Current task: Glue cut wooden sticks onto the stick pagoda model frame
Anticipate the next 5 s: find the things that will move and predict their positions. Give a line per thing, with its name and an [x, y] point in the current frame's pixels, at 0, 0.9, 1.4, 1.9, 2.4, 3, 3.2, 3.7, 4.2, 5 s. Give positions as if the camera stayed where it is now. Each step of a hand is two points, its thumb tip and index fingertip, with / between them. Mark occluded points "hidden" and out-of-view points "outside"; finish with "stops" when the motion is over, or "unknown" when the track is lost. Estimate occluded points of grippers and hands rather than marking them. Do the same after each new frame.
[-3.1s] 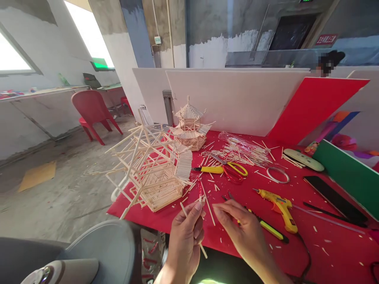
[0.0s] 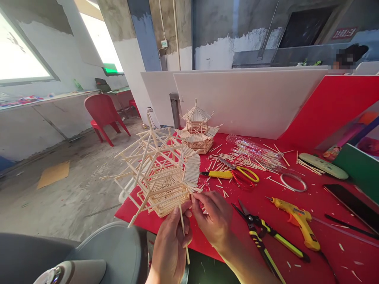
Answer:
yellow hot glue gun: [298, 215] [298, 215] [298, 215] [298, 215] [298, 215] [298, 215] [296, 213] [290, 188] [213, 177] [207, 178]
long wooden stick: [184, 233] [191, 218] [192, 218] [186, 224] [180, 229] [224, 226] [214, 229] [183, 225] [175, 222] [179, 216]
left hand: [182, 208]/[187, 205] [193, 199]/[190, 192] [193, 198]/[191, 193] [189, 212]/[186, 211] [191, 219]/[189, 219] [242, 214]/[233, 216] [229, 210]/[221, 215] [195, 201]/[193, 206] [183, 199]/[187, 203] [186, 196]/[192, 199]
right hand: [197, 199]/[194, 197] [197, 196]/[194, 195] [199, 201]/[195, 197] [206, 196]/[203, 195] [196, 193]/[194, 192] [264, 208]/[257, 207] [301, 227]/[301, 220] [288, 210]/[289, 201] [216, 187]/[225, 176] [213, 185]/[219, 175]

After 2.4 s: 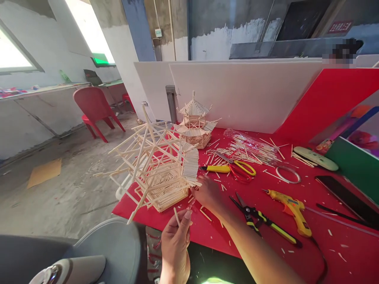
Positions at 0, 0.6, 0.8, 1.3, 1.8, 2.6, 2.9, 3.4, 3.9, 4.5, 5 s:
yellow hot glue gun: [292, 206] [292, 206] [290, 203] [288, 180] [215, 171] [208, 171] [209, 172] [212, 172] [210, 173] [207, 172] [206, 172]
long wooden stick: [179, 223] [223, 219] [214, 222] [183, 220] [175, 217] [179, 211] stops
left hand: [191, 213]/[188, 213] [241, 207]/[232, 209] [229, 204]/[221, 208] [194, 195]/[192, 201] [183, 194]/[187, 197] [185, 191]/[191, 193] stops
right hand: [195, 187]/[192, 186] [263, 201]/[255, 200] [295, 216]/[295, 211] [286, 201]/[286, 192] [216, 181]/[225, 170] [213, 179]/[220, 169] [215, 178]/[220, 168] [216, 180]/[221, 169] [216, 179]/[220, 169] [212, 178]/[216, 167] [212, 178]/[216, 166]

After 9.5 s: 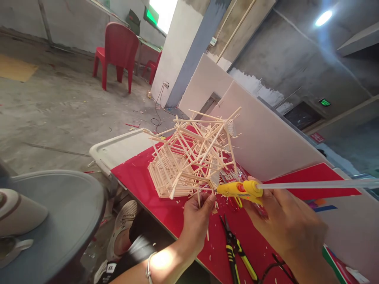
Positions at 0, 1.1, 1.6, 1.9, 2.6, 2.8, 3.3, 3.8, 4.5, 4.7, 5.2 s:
long wooden stick: [200, 207] [200, 206] [200, 207] [200, 207] [202, 201] [201, 197] stops
left hand: [216, 194]/[215, 201] [216, 194]/[216, 203] [217, 195]/[216, 204] [217, 195]/[216, 204] [219, 190]/[216, 197] [215, 187]/[214, 197] [217, 187]/[212, 196] [218, 186]/[214, 195] [215, 186]/[212, 196] [215, 186]/[211, 196] [217, 190]/[213, 196]

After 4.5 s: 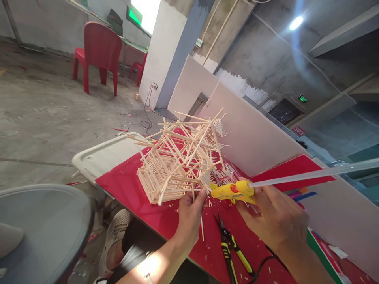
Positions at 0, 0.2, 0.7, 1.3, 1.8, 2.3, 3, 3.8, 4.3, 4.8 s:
yellow hot glue gun: [237, 191] [237, 191] [237, 191] [236, 191] [235, 190] [237, 190] [237, 191] [240, 191] [250, 195] [247, 224]
long wooden stick: [194, 200] [194, 200] [193, 201] [193, 200] [193, 200] [194, 201] [196, 198] [197, 203] [200, 208] [200, 205]
left hand: [207, 188]/[204, 198] [206, 188]/[203, 198] [208, 191]/[205, 197] [209, 189]/[205, 196] [208, 188]/[205, 198] [208, 188]/[204, 196] [208, 185]/[203, 197] [210, 186]/[205, 195] [215, 188]/[205, 195] [213, 186]/[201, 189]
right hand: [240, 196]/[249, 190] [240, 195]/[249, 190] [242, 196]/[249, 190] [242, 195]/[247, 186] [240, 196]/[248, 189] [242, 196]/[249, 189] [244, 196]/[250, 189] [245, 197]/[253, 189] [249, 202]/[257, 203] [247, 221]/[250, 228]

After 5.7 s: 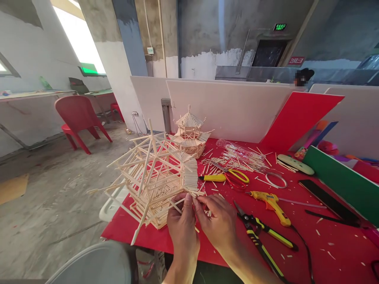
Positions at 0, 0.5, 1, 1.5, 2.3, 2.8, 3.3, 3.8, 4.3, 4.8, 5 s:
yellow hot glue gun: [271, 201] [271, 201] [271, 201] [271, 201] [249, 176] [210, 188] [204, 189] [204, 189] [207, 192] [217, 216] [219, 222]
long wooden stick: [184, 216] [185, 215] [188, 224] [194, 231] [185, 227] [183, 226] stops
left hand: [191, 195]/[189, 199] [190, 194]/[190, 198] [191, 202]/[189, 209] [203, 204]/[198, 209] [195, 203]/[195, 206] [191, 204]/[196, 205] stops
right hand: [198, 200]/[196, 202] [200, 200]/[195, 200] [201, 207]/[198, 205] [259, 202]/[255, 196] [247, 192]/[250, 183] [216, 198]/[220, 181] [212, 196]/[215, 181] [212, 197]/[216, 184] [215, 201]/[217, 185] [231, 206]/[216, 200] [233, 207]/[218, 210]

